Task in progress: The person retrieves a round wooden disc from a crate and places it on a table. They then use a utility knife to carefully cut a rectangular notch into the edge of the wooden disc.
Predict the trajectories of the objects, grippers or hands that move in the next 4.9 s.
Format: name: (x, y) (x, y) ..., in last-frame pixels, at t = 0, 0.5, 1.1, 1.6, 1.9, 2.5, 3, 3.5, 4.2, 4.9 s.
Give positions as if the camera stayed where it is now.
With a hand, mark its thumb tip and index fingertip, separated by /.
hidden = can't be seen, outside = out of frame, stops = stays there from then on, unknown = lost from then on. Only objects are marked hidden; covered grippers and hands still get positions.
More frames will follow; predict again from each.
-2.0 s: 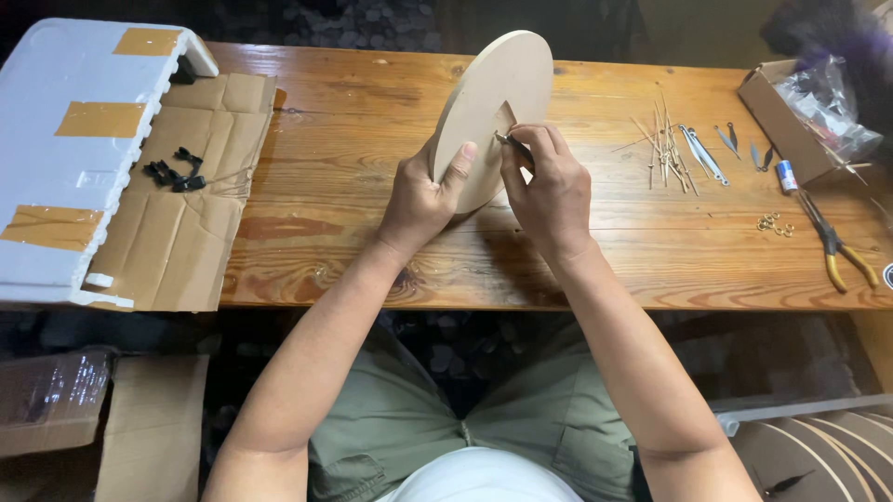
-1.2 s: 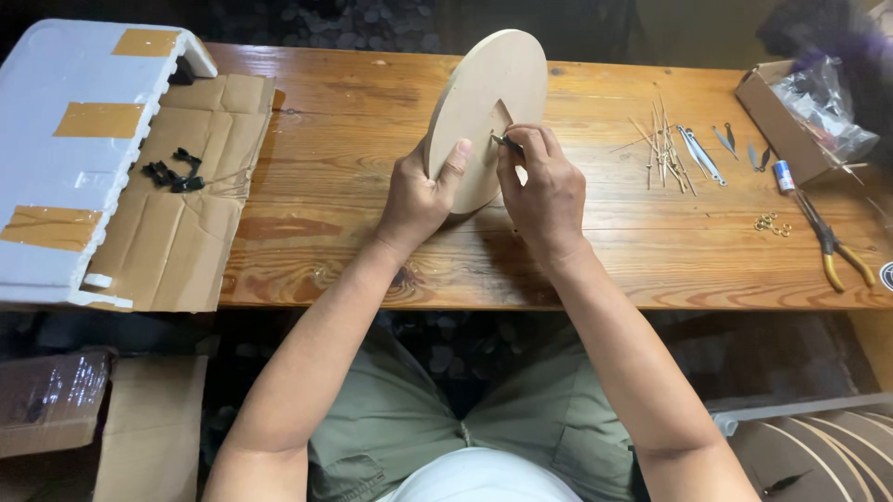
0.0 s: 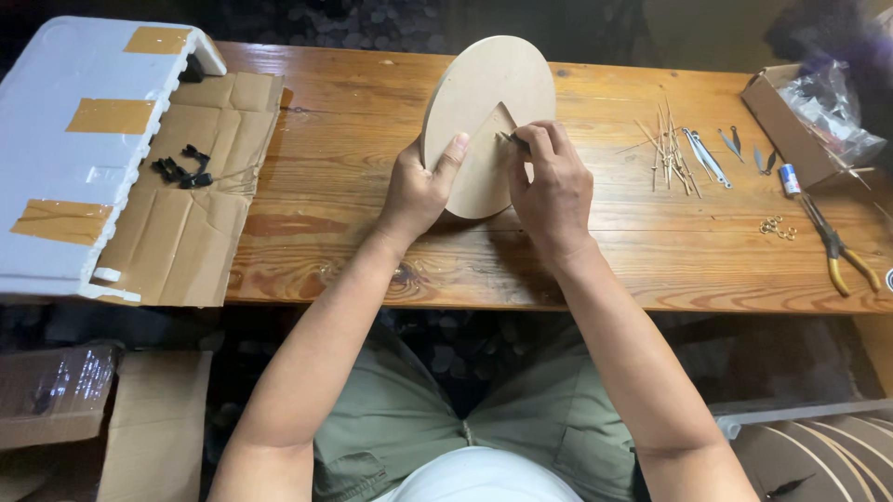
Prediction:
orange and black utility knife: (522, 144) (526, 142) (535, 149) (548, 150) (523, 144) (532, 204) (533, 205) (527, 203) (561, 142) (562, 147)
left hand: (466, 134)/(461, 152) (465, 133)/(461, 150) (465, 131)/(462, 150) (465, 134)/(462, 151) (469, 136)/(465, 153) (477, 142)/(467, 158) (481, 145)/(472, 154) (480, 148)/(473, 156) (460, 129)/(457, 148) (459, 131)/(458, 148)

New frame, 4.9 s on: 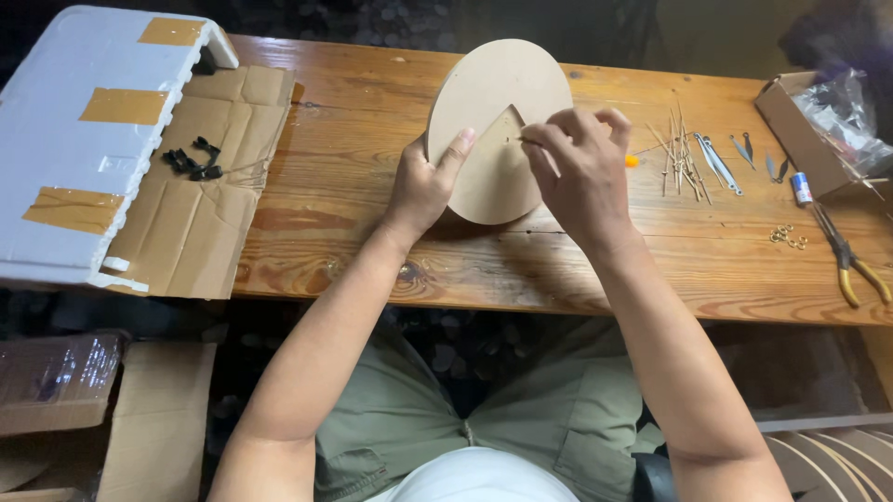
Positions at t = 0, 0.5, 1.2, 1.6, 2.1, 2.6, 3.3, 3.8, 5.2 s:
orange and black utility knife: (573, 149) (564, 145) (558, 163) (546, 152) (539, 148) (549, 151) (544, 155) (561, 193) (538, 168)
left hand: (470, 130)/(468, 148) (475, 123)/(469, 141) (488, 137)/(477, 155) (495, 146)/(490, 155) (496, 150)/(503, 138) (494, 153)/(505, 133) (497, 154)/(504, 140) (494, 153)/(498, 149) (478, 137)/(468, 155)
right hand: (529, 137)/(528, 138) (506, 158)/(565, 119) (553, 166)/(555, 148) (551, 162)/(544, 145) (555, 162)/(545, 150) (551, 160)/(554, 149) (543, 163)/(545, 153) (535, 172)/(536, 164) (519, 176)/(528, 153)

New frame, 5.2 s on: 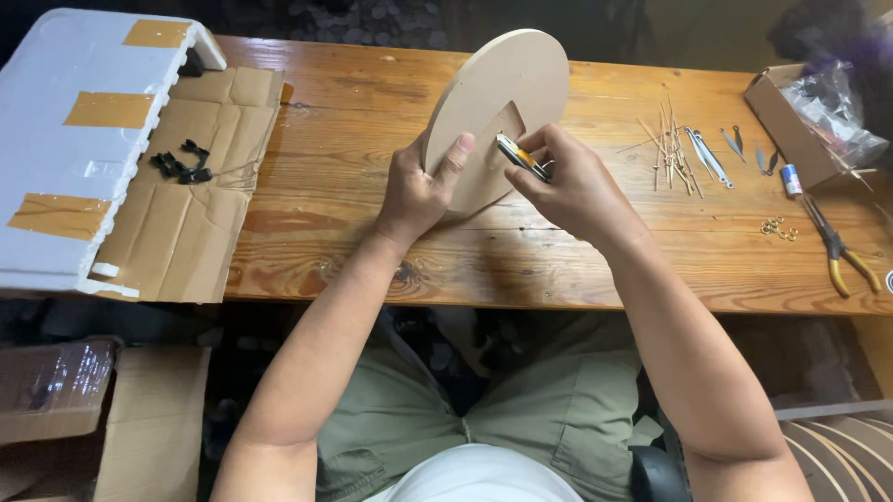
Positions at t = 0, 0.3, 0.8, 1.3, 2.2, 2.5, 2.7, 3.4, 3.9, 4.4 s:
round wooden disc with square recess: (495, 123) (498, 122) (497, 123) (493, 119) (504, 108) (500, 115) (500, 126) (469, 134) (461, 136) (460, 131)
orange and black utility knife: (530, 163) (540, 189) (537, 163) (611, 132) (602, 141) (598, 147) (599, 152) (674, 215) (763, 245) (831, 240)
left hand: (469, 134)/(460, 152) (473, 135)/(464, 153) (471, 132)/(460, 154) (453, 110)/(452, 129) (503, 133)/(414, 54) (495, 119)/(414, 65) (469, 112)/(429, 89) (422, 96)/(413, 101) (415, 97)/(404, 103) (417, 96)/(405, 102)
right hand: (512, 172)/(520, 149) (516, 157)/(511, 164) (517, 172)/(520, 149) (568, 121)/(583, 116) (574, 119)/(574, 128) (570, 122)/(565, 128) (569, 127)/(566, 136) (655, 218)/(665, 206) (749, 235)/(776, 235) (808, 231)/(834, 230)

